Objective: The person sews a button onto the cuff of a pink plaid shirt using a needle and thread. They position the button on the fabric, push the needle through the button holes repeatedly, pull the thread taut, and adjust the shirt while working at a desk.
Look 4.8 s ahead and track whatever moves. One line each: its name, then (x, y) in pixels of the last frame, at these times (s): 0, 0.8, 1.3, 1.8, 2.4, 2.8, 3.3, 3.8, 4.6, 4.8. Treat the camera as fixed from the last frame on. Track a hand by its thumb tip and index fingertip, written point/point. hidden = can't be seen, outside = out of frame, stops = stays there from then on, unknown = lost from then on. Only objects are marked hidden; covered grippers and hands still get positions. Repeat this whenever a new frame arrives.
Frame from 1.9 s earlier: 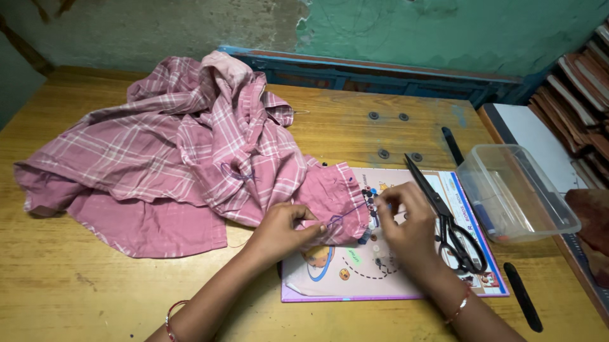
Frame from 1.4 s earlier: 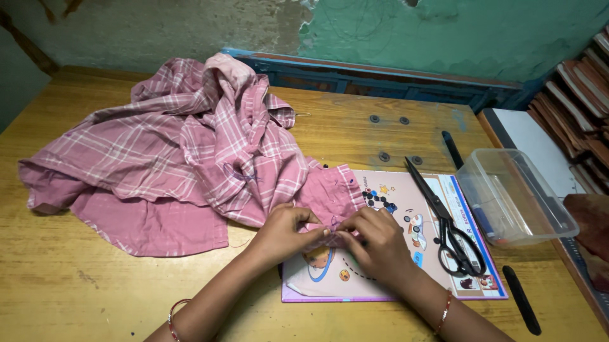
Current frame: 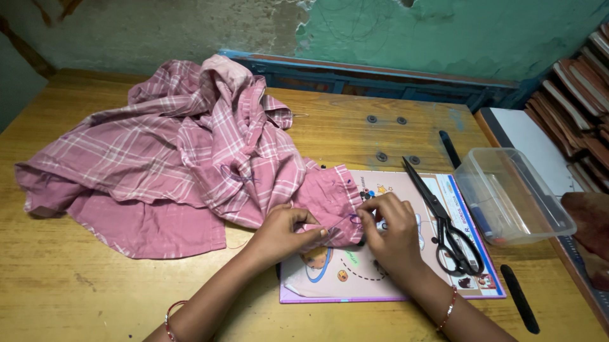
sewing needle with purple thread: (356, 212) (345, 224) (344, 235) (356, 207) (332, 226) (332, 226) (330, 227) (331, 230) (338, 228) (343, 223)
left hand: (322, 234)/(308, 235) (323, 235)/(313, 229) (318, 231)/(307, 223) (315, 221)/(316, 223) (321, 224)/(322, 223) (321, 225)/(322, 223) (324, 230)/(326, 225) (324, 228)/(323, 222) (323, 244)/(340, 233) (321, 248)/(338, 235)
right hand: (360, 214)/(363, 210) (352, 227)/(357, 224) (349, 237)/(352, 232) (368, 216)/(360, 208) (349, 238)/(343, 224) (349, 239)/(341, 226) (345, 241)/(338, 226) (338, 243)/(339, 221) (344, 228)/(336, 224) (352, 219)/(349, 218)

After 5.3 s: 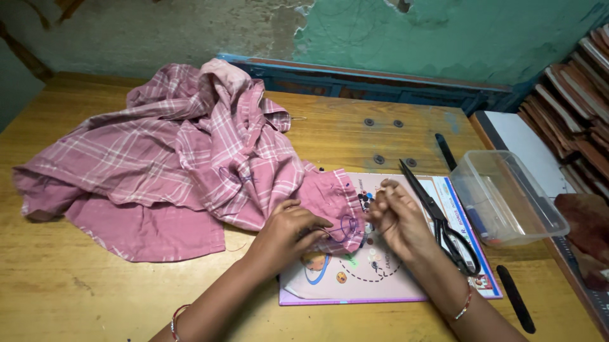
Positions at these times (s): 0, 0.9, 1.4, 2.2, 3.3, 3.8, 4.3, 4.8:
pink plaid shirt: (193, 166) (194, 166) (194, 166) (193, 166) (195, 167) (195, 166) (202, 157) (201, 159)
sewing needle with purple thread: (381, 189) (345, 221) (333, 228) (359, 205) (351, 209) (352, 204) (346, 199) (350, 196)
small dark button: hidden hidden hidden hidden (325, 226) (321, 221) (315, 219) (316, 232)
left hand: (324, 236)/(325, 227) (322, 240)/(325, 231) (323, 238)/(330, 221) (323, 237)/(329, 213) (319, 223)/(321, 192) (315, 224)/(318, 206) (315, 220)/(311, 215) (319, 212)/(316, 204)
right hand: (388, 188)/(381, 187) (351, 224)/(349, 221) (340, 234)/(339, 224) (361, 208)/(362, 205) (358, 211)/(356, 210) (358, 207)/(356, 204) (349, 203)/(349, 201) (352, 203)/(353, 200)

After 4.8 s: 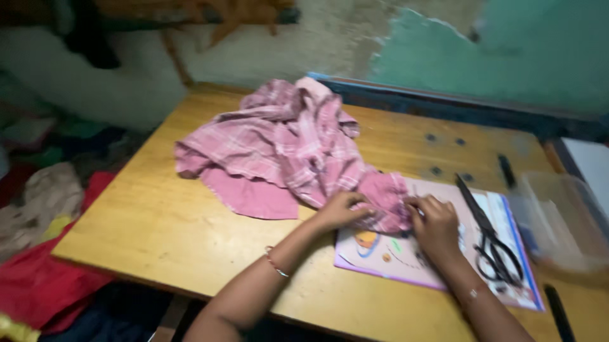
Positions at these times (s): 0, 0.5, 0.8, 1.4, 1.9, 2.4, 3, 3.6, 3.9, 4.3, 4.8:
pink plaid shirt: (285, 155) (287, 162) (286, 165) (277, 165) (281, 160) stops
sewing needle with purple thread: (406, 202) (418, 221) (405, 230) (384, 221) (376, 224) stops
small dark button: (371, 229) (370, 241) (370, 248) (365, 233) (365, 225) stops
left hand: (376, 212)/(374, 206) (379, 232)/(376, 229) (368, 247)/(367, 243) (365, 233)/(364, 229) (365, 225)/(364, 223) (362, 225)/(363, 224) (361, 226)/(361, 227) (361, 226)/(360, 227) (362, 227)/(362, 228) stops
right hand: (408, 209)/(409, 206) (419, 227)/(419, 224) (411, 236)/(411, 232) (390, 222)/(388, 218) (386, 228)/(382, 221) (383, 231)/(379, 224) stops

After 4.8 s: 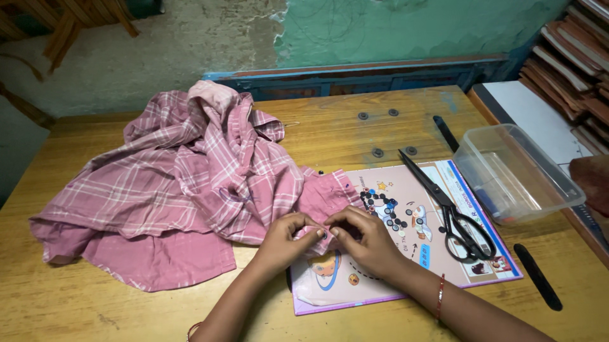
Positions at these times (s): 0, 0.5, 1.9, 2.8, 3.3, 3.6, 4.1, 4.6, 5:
sewing needle with purple thread: (326, 228) (323, 230) (347, 207) (351, 199) (355, 199) (359, 188) (339, 219) (358, 190) (333, 226)
right hand: (334, 233)/(331, 225) (335, 240)/(331, 233) (359, 213)/(353, 203) (354, 210)/(355, 200) (360, 203)/(363, 202) (363, 198)/(361, 190) (344, 223)/(349, 219) (360, 201)/(363, 195) (340, 229)/(343, 221)

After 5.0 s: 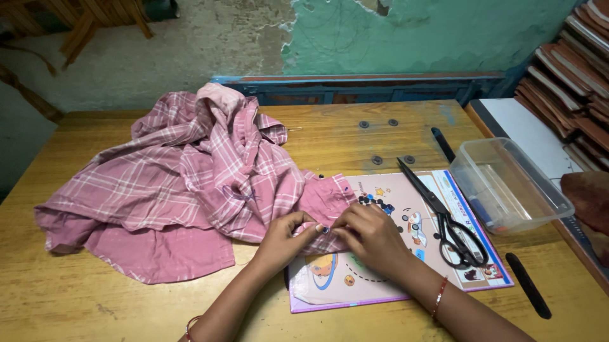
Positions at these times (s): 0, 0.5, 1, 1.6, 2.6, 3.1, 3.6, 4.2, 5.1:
pink plaid shirt: (200, 185) (200, 185) (200, 186) (199, 186) (219, 187) (219, 187) (219, 187) (200, 183) (201, 183)
sewing needle with purple thread: (330, 230) (335, 228) (328, 228) (356, 204) (356, 192) (351, 196) (351, 199) (361, 192) (371, 183)
small dark button: (325, 230) hidden hidden hidden hidden hidden hidden hidden (314, 223)
left hand: (320, 230)/(316, 232) (318, 233)/(310, 223) (303, 225)/(299, 223) (287, 209)/(281, 204) (265, 308)/(267, 272) (27, 325)/(31, 262) unknown
right hand: (337, 233)/(341, 226) (339, 232)/(345, 224) (333, 245)/(339, 240) (360, 205)/(365, 202) (358, 194)/(364, 194) (354, 199)/(359, 196) (351, 204)/(357, 201) (363, 195)/(368, 193) (374, 185)/(380, 185)

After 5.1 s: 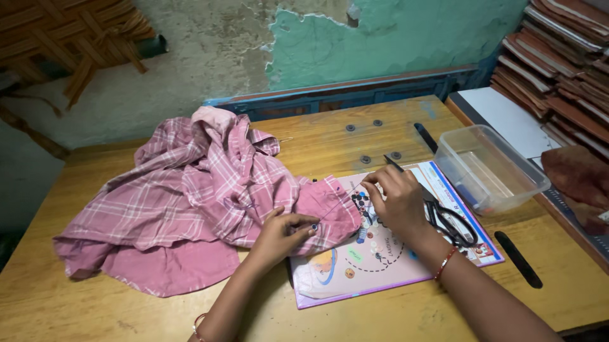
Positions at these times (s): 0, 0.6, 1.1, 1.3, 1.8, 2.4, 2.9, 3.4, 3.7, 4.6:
sewing needle with purple thread: (362, 182) (341, 163) (364, 165) (379, 148) (352, 173) (327, 196) (322, 201) (322, 202) (324, 198) (322, 197)
small dark button: (314, 227) (314, 211) (315, 198) (314, 199) (313, 197) (311, 196) (316, 199) (318, 201) hidden hidden
left hand: (313, 231)/(316, 223) (308, 186)/(311, 178) (315, 198)/(318, 190) (313, 199)/(316, 190) (317, 197)/(315, 192) (313, 196)/(309, 181) (316, 203)/(316, 191) (317, 205)/(319, 194) (318, 198)/(321, 196) (314, 197)/(315, 196)
right hand: (364, 184)/(370, 183) (341, 166)/(347, 163) (368, 169)/(369, 165) (397, 155)/(382, 142) (552, 4)/outside (333, 197)/(323, 185) (333, 207)/(328, 201) (332, 209)/(327, 202) (331, 208)/(327, 197) (329, 207)/(329, 192)

